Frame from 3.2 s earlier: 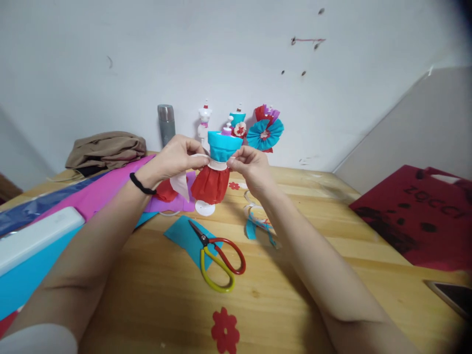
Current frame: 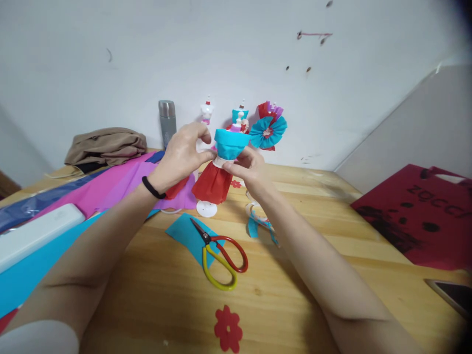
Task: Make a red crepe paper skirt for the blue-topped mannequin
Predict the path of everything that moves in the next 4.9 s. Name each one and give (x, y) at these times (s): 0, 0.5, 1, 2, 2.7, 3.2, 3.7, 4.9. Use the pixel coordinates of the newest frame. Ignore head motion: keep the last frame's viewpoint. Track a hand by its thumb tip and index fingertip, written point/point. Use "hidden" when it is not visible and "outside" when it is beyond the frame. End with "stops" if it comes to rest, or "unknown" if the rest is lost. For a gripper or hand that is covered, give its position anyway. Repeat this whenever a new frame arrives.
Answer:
mannequin with blue top and red skirt: (221, 167) (225, 165) (223, 165) (214, 159) (204, 156) (193, 146) (168, 145) (176, 141)
scissors with red and yellow handles: (214, 250) (214, 250) (214, 250) (214, 250) (214, 250) (213, 250) hidden (239, 180)
pale pink crepe paper piece: hidden hidden hidden (229, 153) (222, 163) (216, 138) (202, 159) (208, 150)
left hand: (213, 153)/(210, 148) (217, 159)/(215, 164) (227, 158)/(218, 160) (213, 153)/(213, 149) (203, 146)/(202, 146) (189, 135)/(189, 134) (157, 127)/(168, 126) (167, 123)/(171, 124)
right hand: (221, 162)/(225, 160) (220, 155)/(234, 161) (218, 156)/(233, 162) (231, 156)/(227, 150) (227, 177)/(226, 184) (224, 245)/(229, 246) unknown

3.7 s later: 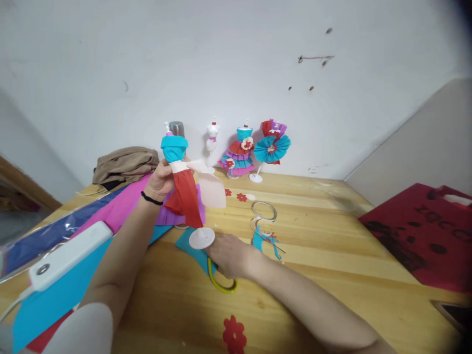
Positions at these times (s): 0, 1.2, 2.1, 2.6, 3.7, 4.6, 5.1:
mannequin with blue top and red skirt: (182, 177) (188, 174) (202, 182) (200, 181) hidden (206, 184) (205, 184)
scissors with red and yellow handles: hidden (245, 207) (231, 202) (227, 201) (229, 199) stops
pale pink crepe paper piece: (211, 188) (216, 180) (221, 173) (225, 175) hidden (224, 176) (223, 176)
left hand: (174, 166)/(180, 158) (181, 161)/(184, 157) (197, 167)/(197, 162) (194, 165)/(194, 163) unknown

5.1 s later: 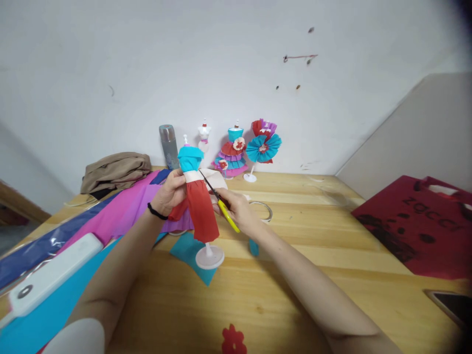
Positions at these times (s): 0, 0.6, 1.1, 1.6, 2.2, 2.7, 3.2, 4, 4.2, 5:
mannequin with blue top and red skirt: (195, 189) (179, 185) (104, 160) (119, 155) (138, 157) (169, 178) (215, 201) (227, 197) (233, 190) (230, 191)
scissors with red and yellow handles: (221, 202) (220, 202) (199, 244) (199, 264) (171, 286) stops
pale pink crepe paper piece: (215, 180) (205, 194) (216, 215) (216, 215) (210, 212) (207, 205) (198, 217) (198, 217) (198, 217) (203, 211)
left hand: (188, 175)/(194, 171) (174, 174)/(178, 165) (83, 158)/(88, 147) (112, 151)/(100, 144) (131, 155)/(126, 146) (161, 171)/(165, 158) (208, 193)/(211, 183) (225, 185)/(225, 185) (215, 186)/(214, 186) (204, 225)/(206, 229)
right hand: (208, 205)/(210, 203) (208, 202)/(206, 203) (202, 248)/(192, 235) (197, 245)/(198, 242) (214, 224)/(216, 225) (209, 225)/(196, 227) (223, 191)/(217, 187) (226, 189)/(233, 194) (234, 182)/(240, 186) (229, 186)/(236, 189)

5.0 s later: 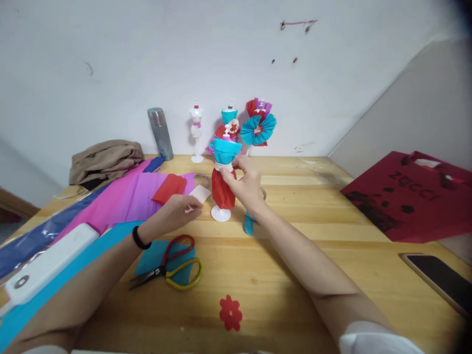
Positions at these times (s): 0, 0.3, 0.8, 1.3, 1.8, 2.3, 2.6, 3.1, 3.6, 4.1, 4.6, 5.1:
mannequin with blue top and red skirt: (224, 173) (222, 176) (211, 177) (209, 178) (205, 178) (208, 178) (209, 178) (209, 178) (210, 178) (208, 178) (205, 178) (205, 177)
pale pink crepe paper piece: (198, 196) (193, 201) (186, 208) stops
left hand: (200, 209)/(202, 212) (223, 172)/(227, 171) (218, 171)/(213, 177) (215, 174)/(210, 175) (211, 174)/(211, 170) (214, 174)/(210, 174) (216, 175)/(206, 179) (216, 175)/(202, 179) (216, 174)/(207, 180) (218, 175)/(210, 179) (216, 174)/(206, 180) (212, 169)/(204, 179)
right hand: (223, 168)/(230, 171) (216, 171)/(224, 170) (215, 178)/(219, 176) (220, 176)/(220, 179) (215, 174)/(224, 174) (216, 170)/(224, 179) (218, 172)/(220, 179) (217, 176)/(216, 179) (214, 175)/(213, 177) (220, 177)/(210, 177) (212, 182)/(203, 175) (213, 184)/(200, 175)

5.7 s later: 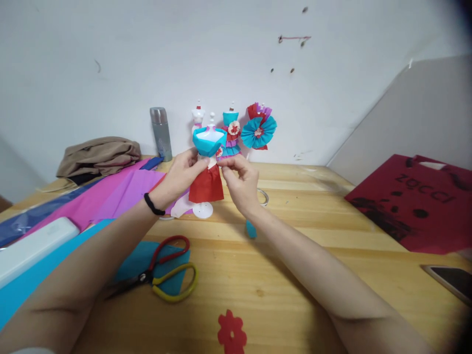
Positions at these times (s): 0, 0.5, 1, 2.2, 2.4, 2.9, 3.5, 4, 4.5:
mannequin with blue top and red skirt: (207, 167) (210, 167) (209, 168) (223, 220) (223, 225) stops
thin white tape roll: (260, 198) (260, 198) (260, 198) hidden hidden hidden (257, 198) (253, 193) (243, 188)
left hand: (214, 159)/(208, 162) (220, 164)/(218, 162) (218, 165)/(211, 166) (221, 199)/(216, 209) (217, 205)/(208, 217) (218, 204)/(208, 210) (215, 197)/(204, 206) (217, 185)/(212, 192) (228, 182)/(233, 178)
right hand: (224, 167)/(217, 167) (217, 164)/(218, 161) (213, 164)/(213, 164) (213, 203)/(225, 203) (211, 210)/(226, 209) (215, 205)/(227, 209) (246, 198)/(254, 198) (253, 191)/(255, 190) (236, 188)/(245, 186)

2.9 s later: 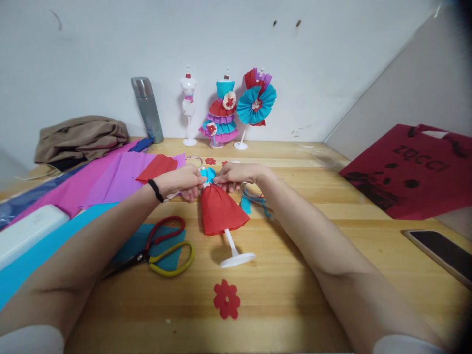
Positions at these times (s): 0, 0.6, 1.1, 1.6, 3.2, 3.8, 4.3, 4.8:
thin white tape roll: hidden (252, 176) (248, 171) (237, 166) (228, 172) (224, 159) (220, 156) (224, 163)
thin white tape ring: hidden hidden (256, 182) (255, 179) (249, 177) (273, 161) (289, 227) (289, 227)
left hand: (212, 184)/(202, 191) (208, 177)/(197, 187) (210, 164)/(205, 172) (221, 160)/(226, 155) (213, 165)/(212, 169) (207, 161)/(207, 165) (205, 159)/(206, 163) (216, 163)/(209, 165)
right hand: (209, 185)/(222, 189) (241, 177)/(249, 176) (249, 169)/(250, 168) (230, 166)/(239, 163) (213, 164)/(224, 166) (220, 118)/(217, 143) (229, 166)/(221, 161) (231, 160)/(229, 161)

